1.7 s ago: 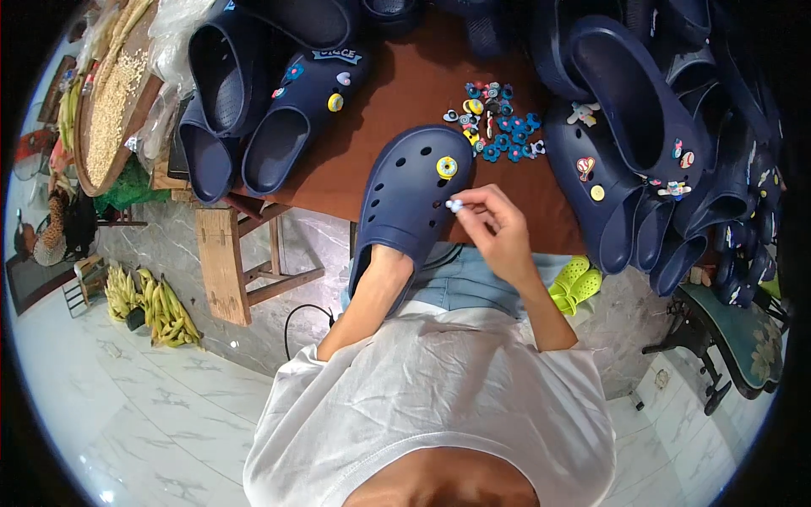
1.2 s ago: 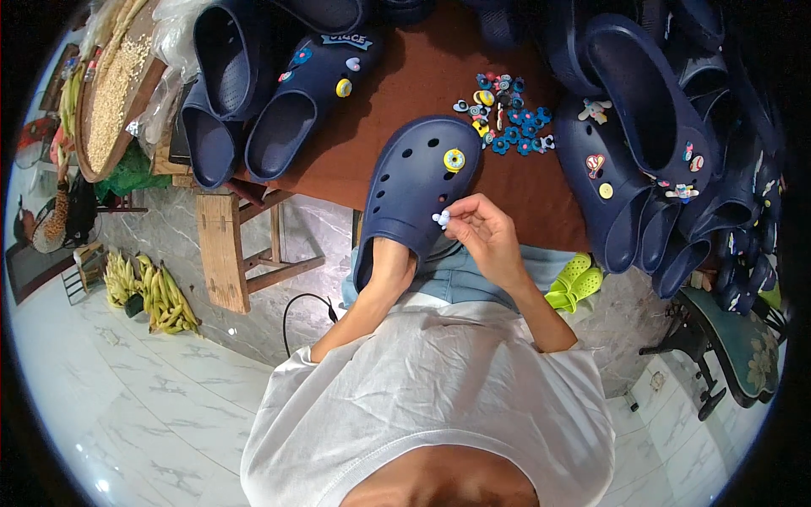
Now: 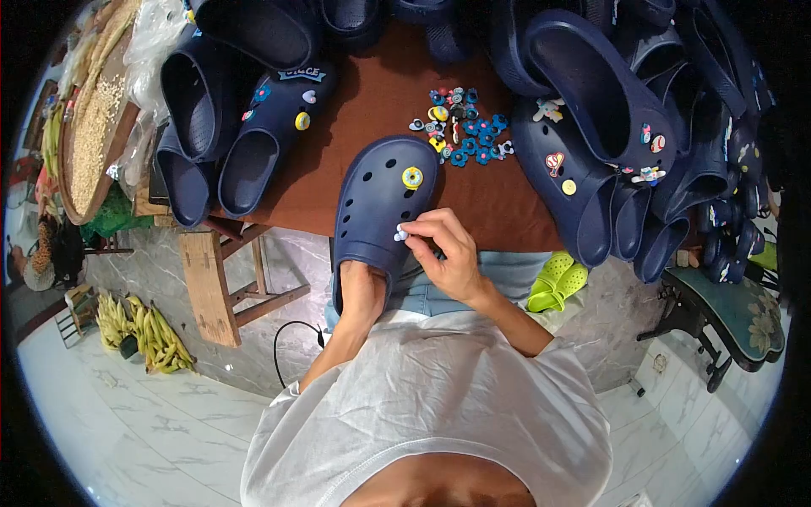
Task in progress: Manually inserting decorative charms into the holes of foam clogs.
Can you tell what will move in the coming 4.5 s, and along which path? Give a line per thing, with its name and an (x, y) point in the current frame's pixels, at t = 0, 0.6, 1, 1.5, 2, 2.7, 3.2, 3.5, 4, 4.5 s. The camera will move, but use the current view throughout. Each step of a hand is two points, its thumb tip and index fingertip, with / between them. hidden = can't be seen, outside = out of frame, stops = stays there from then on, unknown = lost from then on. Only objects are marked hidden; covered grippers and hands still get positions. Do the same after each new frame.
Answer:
navy foam clog: (379, 214) (369, 213) (362, 215) (380, 214) (389, 221) (395, 223) (393, 225) (389, 228) (392, 230) (391, 241)
small lavender-white charm: (400, 233) (389, 236) (382, 238) (408, 244) (426, 251) (430, 254) (430, 255) (432, 263) (432, 266) (416, 278)
I-love-soccer heart charm: hidden hidden hidden (472, 127) (429, 179) (452, 175) (453, 186) (460, 195) (461, 199) (450, 220)
left hand: (368, 239)/(373, 221) (354, 266)/(352, 242) (348, 270)/(344, 237) (346, 263)/(360, 216) (379, 239)/(390, 214) (383, 238)/(395, 213) (386, 237)/(398, 215) (395, 254)/(399, 223) (397, 264)/(399, 224) (376, 265)/(385, 237)
right hand: (412, 238)/(410, 223) (491, 173)/(498, 150) (457, 160)/(462, 147) (478, 138)/(482, 135) (448, 192)/(447, 181) (472, 189)/(468, 179) (467, 197)/(470, 187) (465, 196)/(468, 152) (460, 203)/(457, 160) (482, 160)/(477, 149)

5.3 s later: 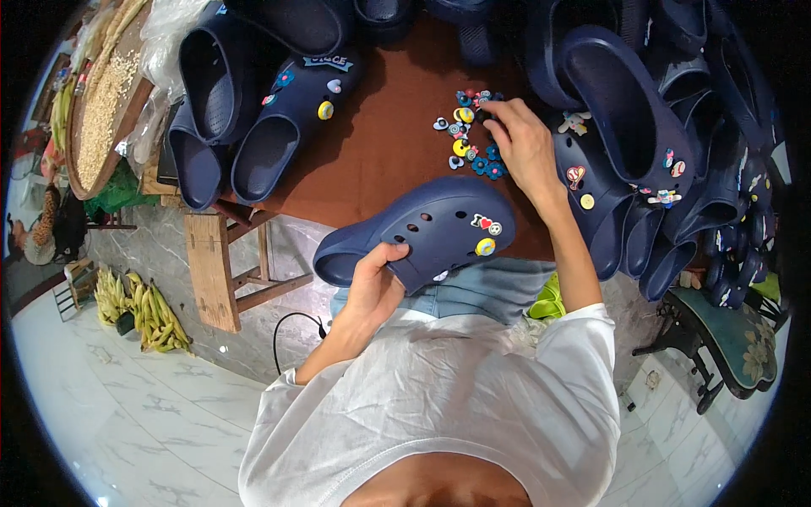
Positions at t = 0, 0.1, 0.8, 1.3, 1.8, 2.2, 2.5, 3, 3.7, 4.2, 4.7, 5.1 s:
small lavender-white charm: (441, 276) (446, 276) (458, 270) (464, 275) (464, 278) (464, 283) hidden hidden hidden (442, 284) (443, 279) (447, 275)
I-love-soccer heart charm: (487, 224) (492, 226) hidden hidden hidden hidden hidden hidden hidden (495, 250) (499, 244) (502, 242)
white daisy charm: hidden (483, 107) (456, 200) (463, 212) (461, 220) (466, 235) (468, 244) (466, 240) (465, 238) (448, 230) (449, 224) (455, 221)
left hand: (402, 248)/(415, 223) (404, 243)/(419, 222) (425, 235)/(441, 220) (433, 240)/(451, 226) (439, 250)/(453, 228) (445, 260)/(453, 236) (443, 268)/(451, 243) (449, 264)/(453, 241) (448, 260)/(452, 239) (432, 252)/(435, 234) (424, 244)/(431, 226) (424, 244)/(433, 221)
right hand: (491, 124)/(488, 109) (487, 121)/(483, 107) (466, 213)/(467, 203) (474, 218)/(472, 210) (470, 223)/(476, 212) (475, 228)/(477, 219) (474, 238)/(481, 231) (473, 237)/(475, 217) (472, 236)/(462, 218) (486, 209)/(485, 198) (497, 181)/(501, 168) (512, 176)/(511, 166)

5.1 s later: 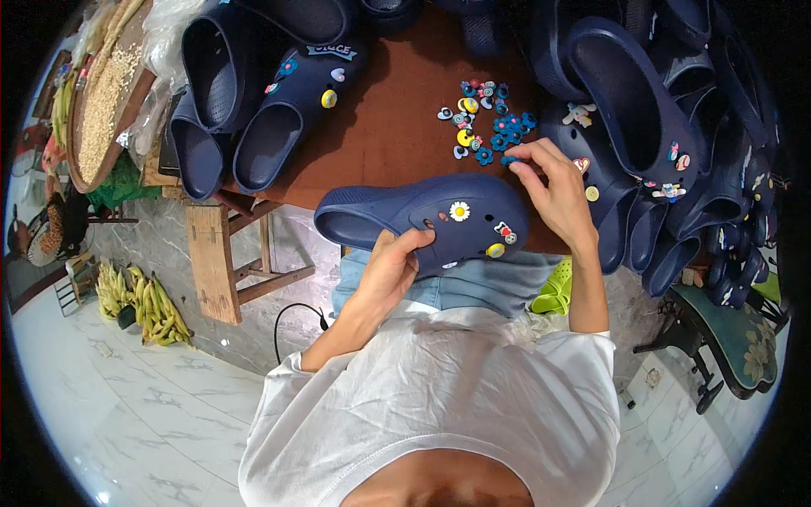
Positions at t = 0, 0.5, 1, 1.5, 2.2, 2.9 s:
navy foam clog: (424, 223) (427, 219) (427, 219) (427, 218) (432, 192) (426, 137)
small lavender-white charm: (450, 265) (460, 263) (459, 264) (458, 262) (445, 237) (443, 170)
I-love-soccer heart charm: (506, 232) hidden hidden hidden (491, 177) (447, 68)
white daisy charm: (459, 210) (463, 207) (468, 204) (464, 209) (422, 172) (379, 114)
blue flower charm: (508, 160) (439, 212) (441, 215) (438, 222) (396, 193) (361, 149)
left hand: (426, 233)/(436, 210) (421, 211)/(440, 213) (435, 210)/(444, 229) (434, 219)/(437, 204) (377, 205)/(404, 185) (389, 185)/(404, 159)
right hand: (516, 166)/(515, 156) (453, 231)/(451, 216) (464, 240)/(451, 223) (501, 224)/(496, 214) (515, 188)/(526, 153) (459, 213)/(467, 173)

